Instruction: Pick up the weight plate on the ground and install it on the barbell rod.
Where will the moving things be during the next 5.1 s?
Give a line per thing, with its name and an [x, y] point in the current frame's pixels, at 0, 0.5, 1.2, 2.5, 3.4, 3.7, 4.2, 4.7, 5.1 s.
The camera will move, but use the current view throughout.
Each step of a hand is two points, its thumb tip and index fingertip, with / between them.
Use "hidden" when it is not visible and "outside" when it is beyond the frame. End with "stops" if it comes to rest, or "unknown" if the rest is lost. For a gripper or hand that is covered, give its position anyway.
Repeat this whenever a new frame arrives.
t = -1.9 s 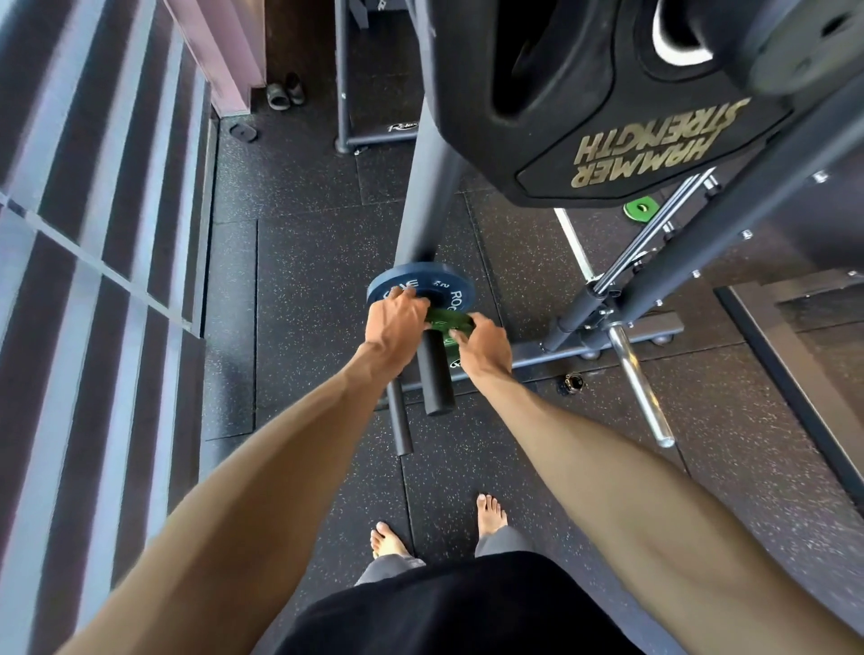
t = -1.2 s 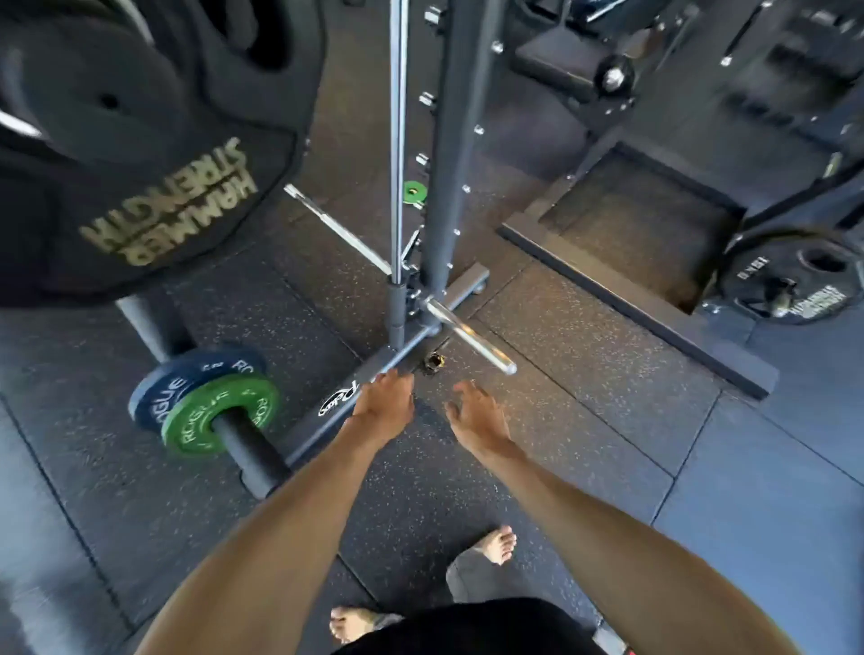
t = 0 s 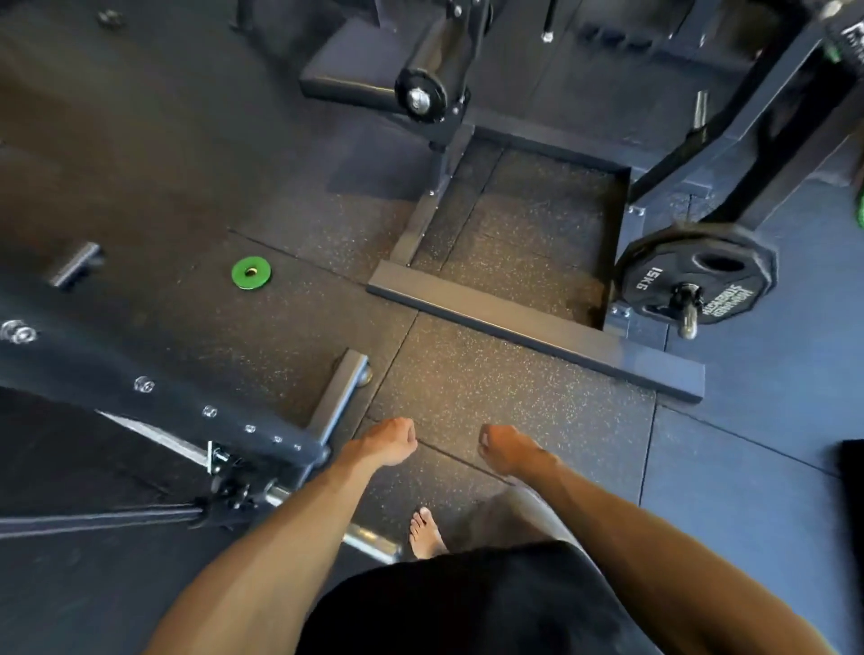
green Rogue weight plate: [251, 273] [251, 273] [251, 273] [251, 273] [247, 256] [244, 248] [235, 236] [187, 175] [144, 132]
small cream Rogue weight plate: hidden hidden hidden hidden [235, 271] [244, 274] [245, 269] [184, 206] [118, 157]
left hand: [412, 442]/[410, 446] [362, 299]/[361, 310] [255, 202]/[262, 213] [220, 257]/[224, 264] [232, 273]/[238, 275] [261, 276]/[247, 275] [254, 282]/[246, 274] [174, 201]/[171, 207] [88, 143]/[98, 160]
right hand: [487, 446]/[486, 442] [422, 292]/[423, 299] [297, 177]/[303, 185] [246, 255]/[249, 253] [253, 264]/[251, 258] [245, 251]/[250, 250] [236, 227]/[245, 238] [181, 163]/[194, 174] [104, 113]/[135, 126]

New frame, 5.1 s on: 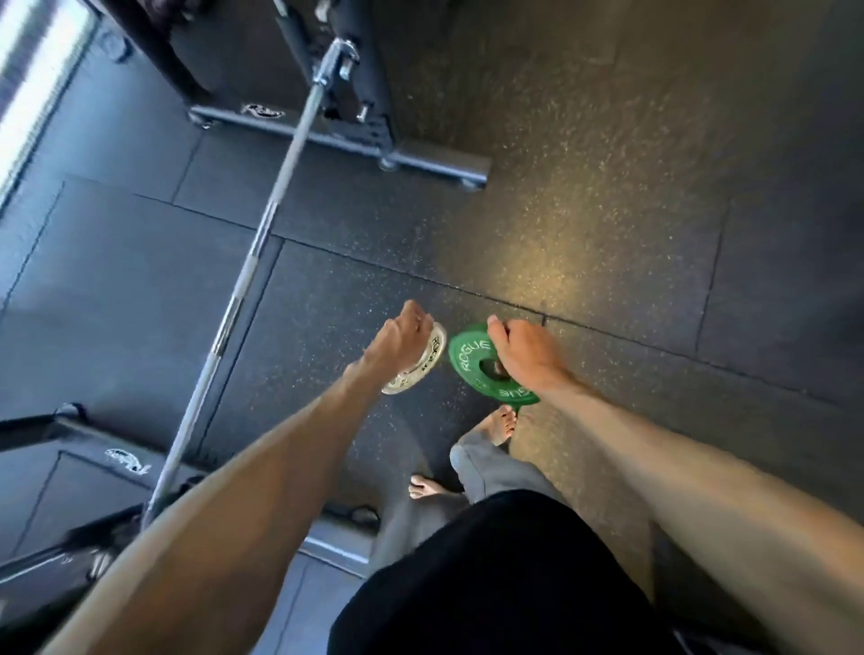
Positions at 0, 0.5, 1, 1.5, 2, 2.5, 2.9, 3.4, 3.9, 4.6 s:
green Rogue weight plate: [491, 366] [312, 516] outside outside outside outside outside outside outside outside
small cream Rogue weight plate: [417, 359] [261, 579] outside outside outside outside outside outside outside hidden
left hand: [427, 312]/[417, 320] [259, 535]/[274, 516] outside outside outside outside outside outside outside outside
right hand: [491, 313]/[500, 347] [258, 470]/[305, 485] outside outside outside outside outside outside outside outside

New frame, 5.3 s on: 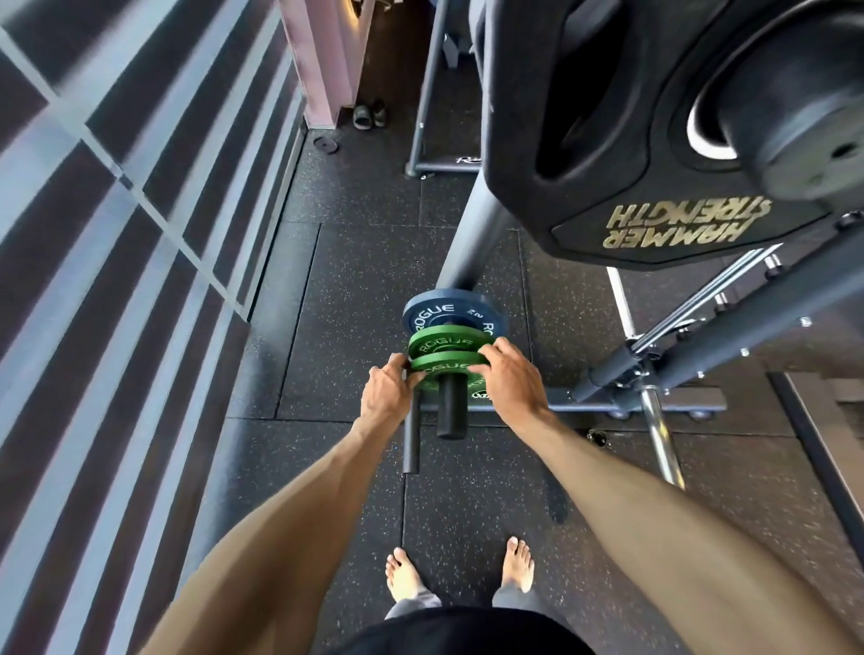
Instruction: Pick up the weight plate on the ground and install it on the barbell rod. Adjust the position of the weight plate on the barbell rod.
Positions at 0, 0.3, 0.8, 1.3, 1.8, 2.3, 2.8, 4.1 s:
green Rogue weight plate: [448, 367] [454, 368] [454, 368] [454, 368] [454, 368] [455, 363] [454, 329] [462, 325]
small cream Rogue weight plate: hidden [381, 416] [436, 429] [452, 432] [454, 386] [453, 386] [454, 347] [460, 350]
green Rogue weight plate: [450, 340] [450, 340] [450, 340] [450, 340] [450, 340] [450, 340] [455, 319] [462, 317]
left hand: [420, 371]/[408, 365] [375, 376]/[362, 395] [438, 386]/[437, 400] [447, 406]/[432, 415] [437, 376]/[433, 380] [432, 384]/[441, 391] [438, 353]/[438, 355] [423, 215]/[437, 230]
right hand: [471, 366]/[479, 360] [490, 377]/[504, 385] [465, 411]/[474, 417] [479, 422]/[489, 421] [478, 383]/[487, 375] [473, 378]/[461, 406] [481, 340]/[473, 375] [495, 303]/[499, 321]

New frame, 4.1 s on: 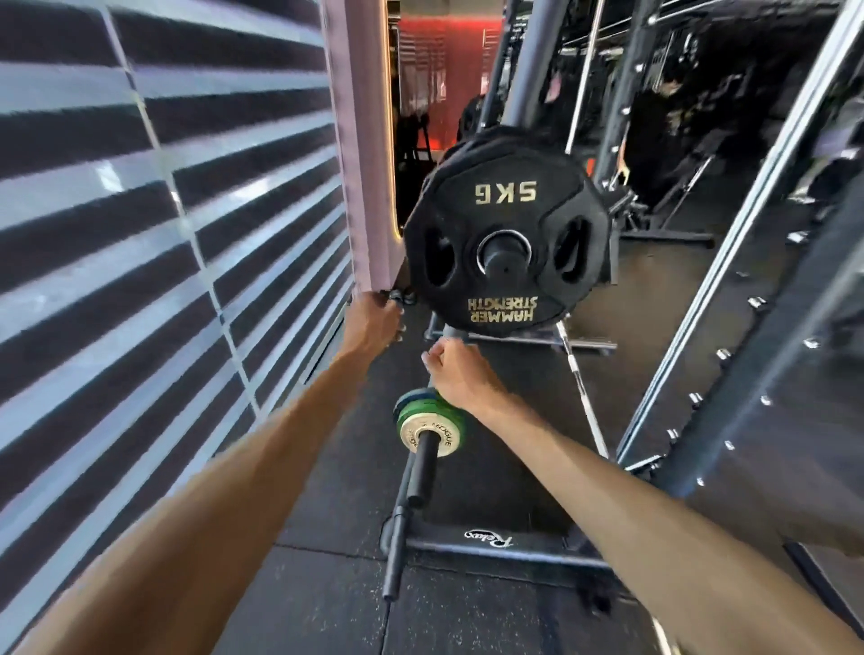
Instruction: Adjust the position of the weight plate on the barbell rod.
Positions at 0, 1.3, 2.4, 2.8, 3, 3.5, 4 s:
black Hammer Strength 5 kg plate: [506, 243] [508, 240] [506, 230] stops
left hand: [393, 307]/[399, 315] [504, 165]/[464, 132] [471, 164]/[447, 137] [460, 163]/[428, 141] [460, 163]/[436, 146] [454, 152]/[446, 155] [343, 163]/[344, 176]
right hand: [425, 350]/[431, 365] [579, 219]/[593, 213] [581, 192]/[590, 171] [567, 175]/[587, 150] [564, 175]/[579, 156] [573, 164]/[570, 165] [401, 111]/[402, 127]

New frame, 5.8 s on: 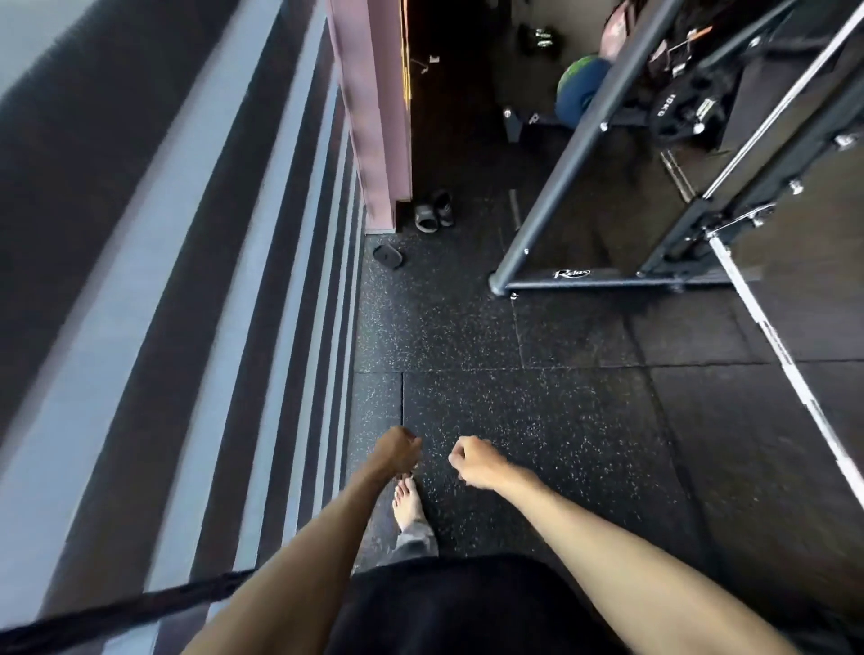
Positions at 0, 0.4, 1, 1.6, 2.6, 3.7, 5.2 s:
stack of cream, green and blue plates: [583, 89] [583, 89] [583, 89] [583, 89] [583, 89] [590, 82] [597, 68]
left hand: [416, 444]/[418, 458] [403, 286]/[399, 296] [429, 148]/[429, 160] [481, 77]/[476, 86] [585, 57]/[581, 62] [595, 74]/[590, 84] outside
right hand: [451, 457]/[452, 466] [434, 294]/[434, 304] [452, 166]/[454, 177] [495, 92]/[491, 99] [565, 58]/[558, 68] [581, 70]/[572, 81] outside

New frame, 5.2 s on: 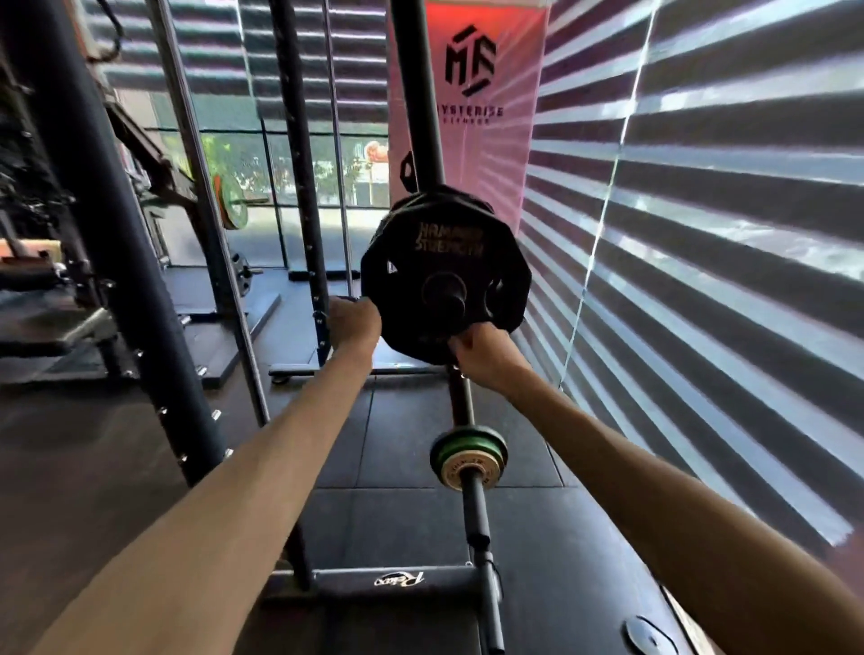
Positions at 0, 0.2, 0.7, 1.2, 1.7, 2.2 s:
left hand: [362, 303]/[353, 306] [365, 223]/[353, 231] [401, 235]/[376, 220] [394, 237]/[382, 235] [399, 229]/[385, 223] [396, 224]/[384, 203]
right hand: [462, 343]/[463, 354] [489, 271]/[483, 281] [501, 220]/[501, 201] [483, 205]/[487, 205] [500, 217]/[498, 210] [502, 209]/[499, 198]

